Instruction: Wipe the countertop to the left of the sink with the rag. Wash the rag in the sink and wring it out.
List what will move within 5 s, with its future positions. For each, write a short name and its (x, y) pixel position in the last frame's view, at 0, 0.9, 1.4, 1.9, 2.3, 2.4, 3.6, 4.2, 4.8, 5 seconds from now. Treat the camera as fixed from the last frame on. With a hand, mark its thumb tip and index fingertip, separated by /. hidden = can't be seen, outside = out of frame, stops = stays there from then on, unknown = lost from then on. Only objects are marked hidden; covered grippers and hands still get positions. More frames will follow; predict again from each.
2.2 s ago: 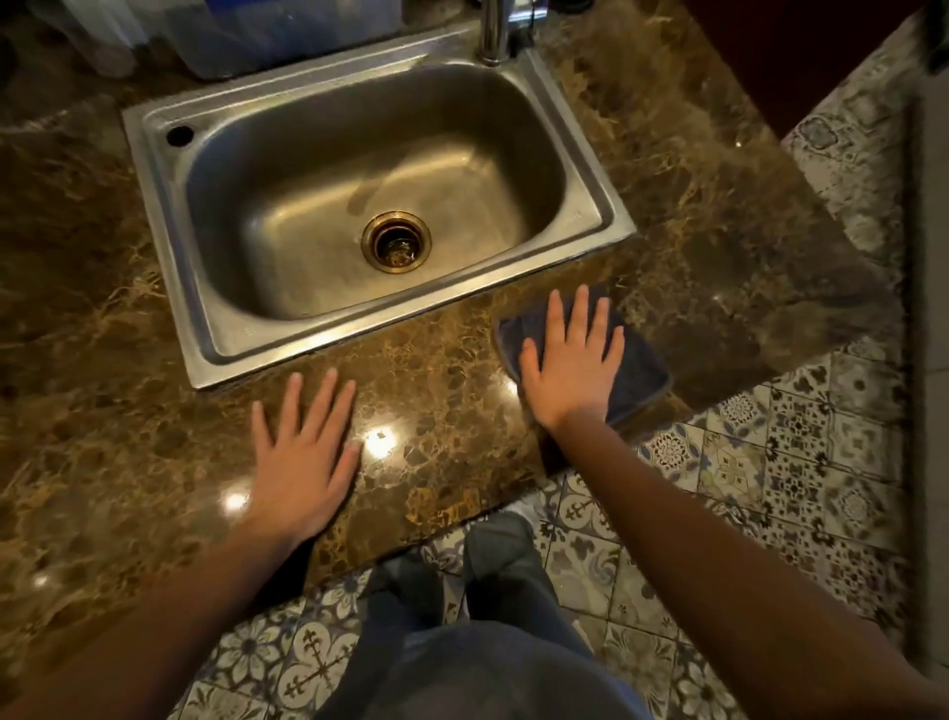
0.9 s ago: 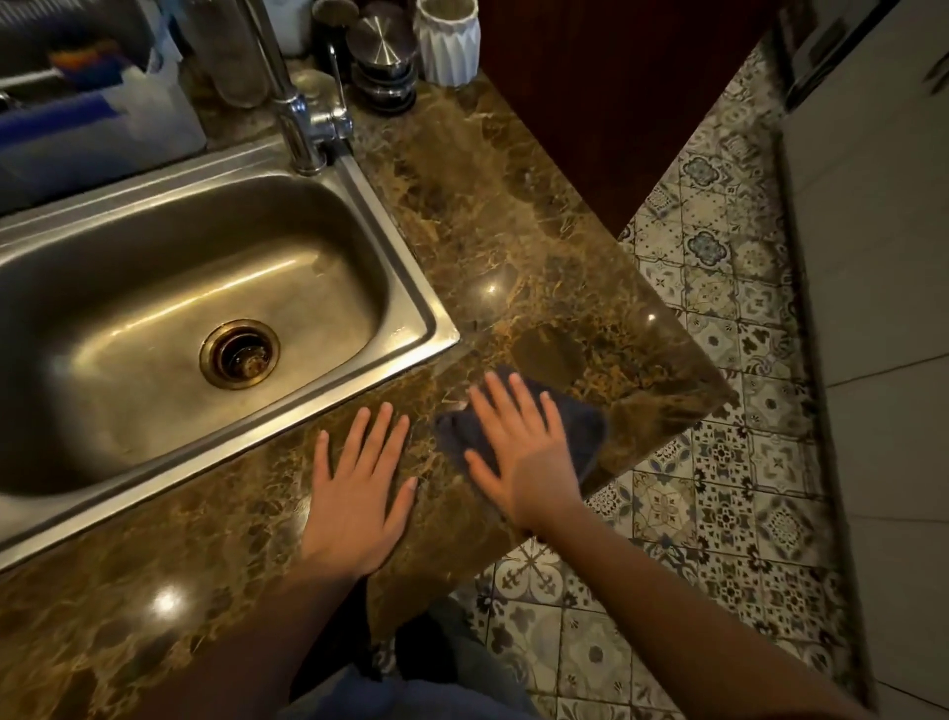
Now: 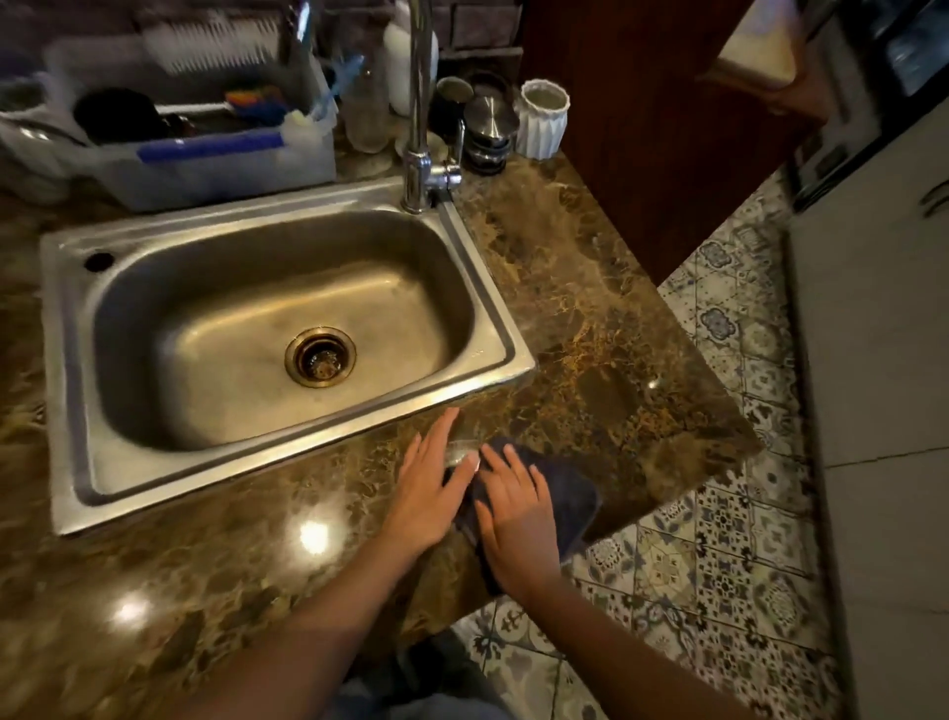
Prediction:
dark gray rag: (531, 499) (422, 313) (341, 232) (344, 205) (331, 204) (330, 205) (335, 209) (314, 207) (312, 252) (348, 219)
chrome faucet handle: (457, 160) (457, 160) (462, 165) (457, 166) (457, 160) (457, 160) (460, 134) stops
left hand: (475, 450)/(459, 405) (378, 289)/(383, 284) (316, 226)/(321, 207) (322, 197)/(317, 180) (303, 194)/(298, 181) (301, 194)/(296, 182) (316, 199)/(308, 185) (281, 168)/(298, 176) (279, 186)/(295, 195) (284, 189)/(272, 206)
right hand: (478, 501)/(471, 476) (454, 209)/(403, 255) (460, 128)/(465, 141) (460, 139)/(452, 149) (460, 139)/(450, 147) (461, 143)/(450, 147) (386, 160)/(387, 167) (324, 196)/(353, 174) (305, 186)/(295, 201) (310, 181)/(307, 173)

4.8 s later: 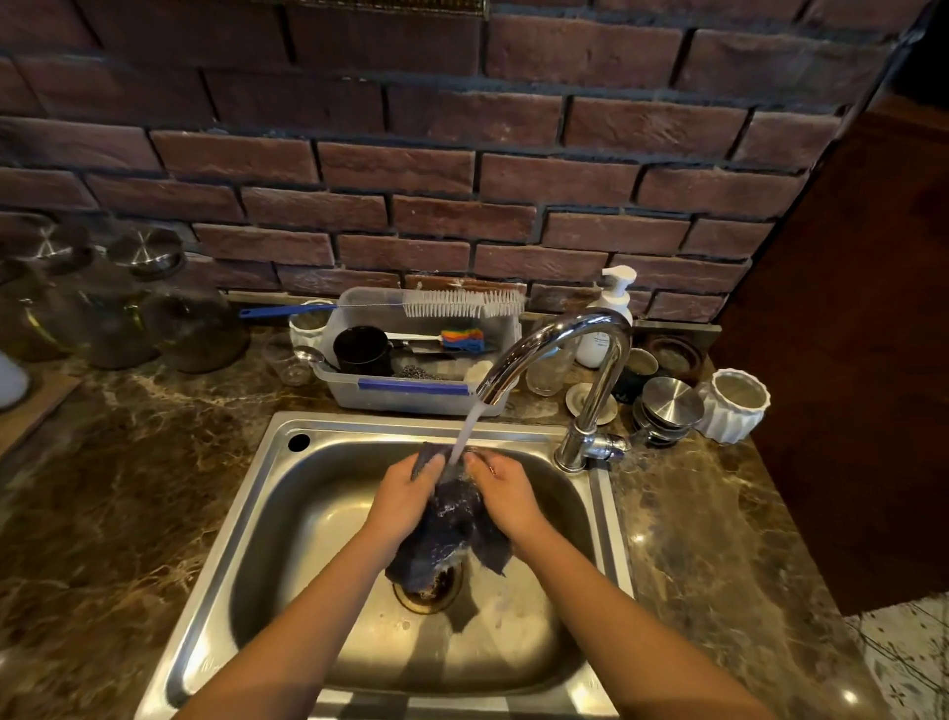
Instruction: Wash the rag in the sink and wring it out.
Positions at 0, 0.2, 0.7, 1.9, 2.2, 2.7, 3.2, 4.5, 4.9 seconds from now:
dark gray rag: (448, 520) (492, 500) (459, 497) (467, 505) (445, 506) (438, 469) (458, 491) (445, 493) (462, 484)
left hand: (443, 454)/(454, 460) (444, 465)/(432, 461) (451, 471)/(448, 464) (440, 513)/(475, 479) (434, 473)/(439, 459) (417, 442)/(434, 445) (452, 456)/(449, 447) (442, 471)/(432, 459) (461, 465)/(455, 451)
right hand: (466, 454)/(453, 463) (471, 455)/(470, 447) (473, 450)/(484, 445) (468, 518)/(453, 471) (462, 472)/(463, 458) (449, 456)/(439, 440) (454, 504)/(457, 481) (620, 435)/(640, 426) (460, 536)/(471, 452)

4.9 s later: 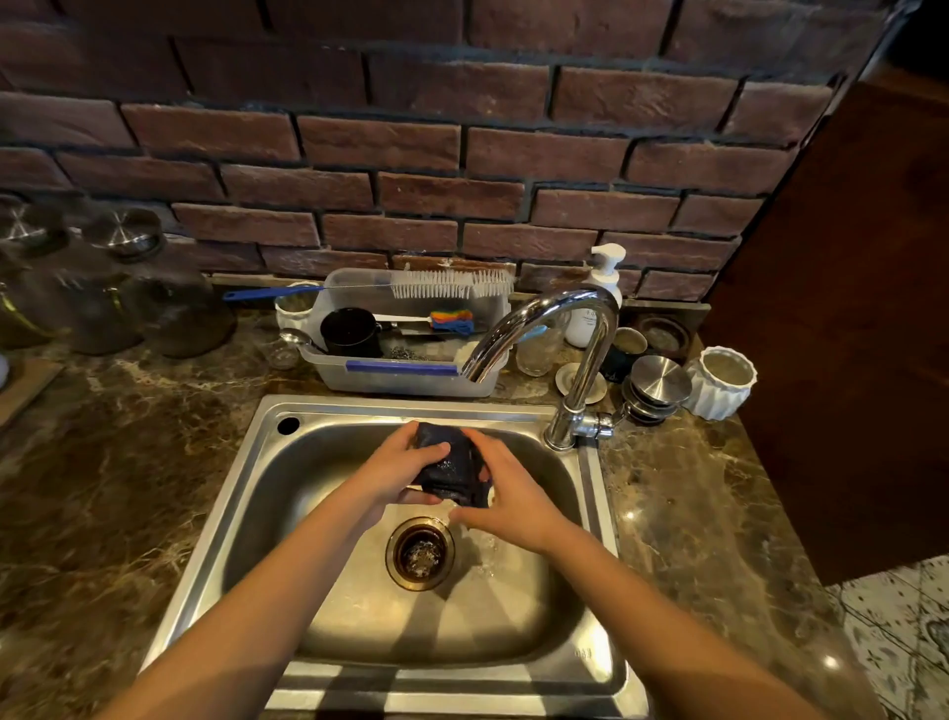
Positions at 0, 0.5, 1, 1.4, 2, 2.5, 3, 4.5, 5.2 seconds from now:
dark gray rag: (451, 463) (442, 473) (442, 474) (443, 481) (449, 484) (453, 497) (452, 491) (448, 472) (454, 475)
left hand: (449, 444)/(444, 431) (414, 460)/(424, 425) (464, 515)/(439, 444) (460, 512)/(461, 500) (457, 494)/(439, 487) (446, 502)/(437, 491) (445, 513)/(437, 469) (425, 421)/(441, 415) (401, 411)/(414, 414)
right hand: (449, 514)/(459, 431) (437, 481)/(443, 448) (432, 472)/(432, 450) (460, 511)/(420, 425) (450, 498)/(446, 466) (460, 534)/(464, 525) (437, 520)/(447, 482) (485, 441)/(470, 447) (500, 427)/(486, 421)

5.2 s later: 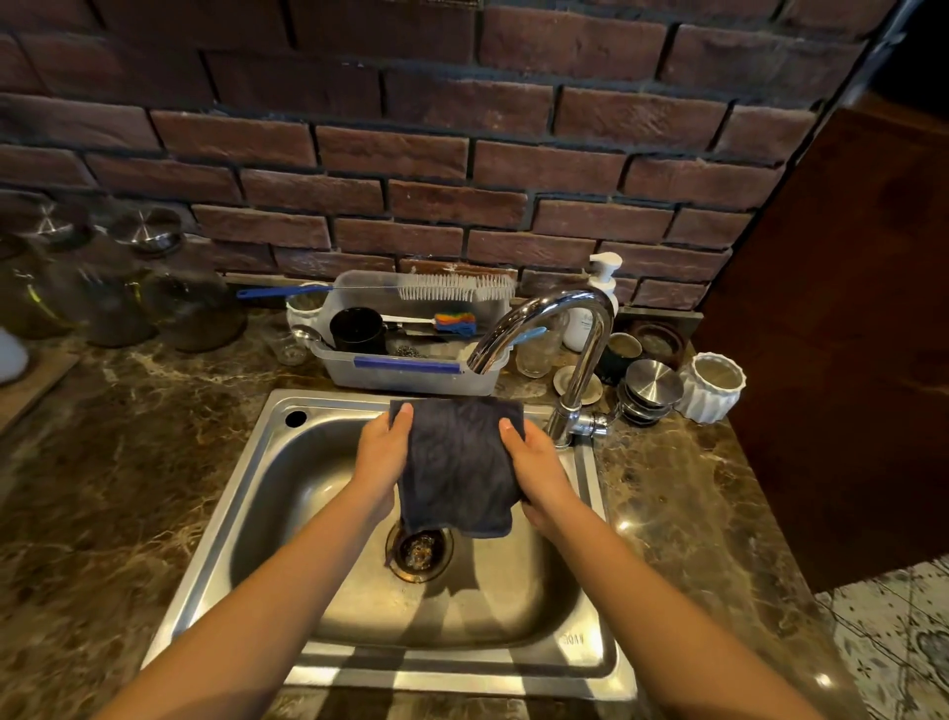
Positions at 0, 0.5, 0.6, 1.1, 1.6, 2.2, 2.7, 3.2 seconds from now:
dark gray rag: (457, 463) (465, 508) (466, 509) (483, 588) outside outside outside outside
left hand: (408, 401)/(420, 405) (434, 480)/(440, 468) (422, 478)/(433, 464) (452, 620)/(452, 553) outside/(572, 677) outside outside outside
right hand: (501, 418)/(488, 413) (491, 505)/(482, 473) (496, 517)/(485, 478) (531, 604)/(511, 538) outside/(665, 716) outside outside outside

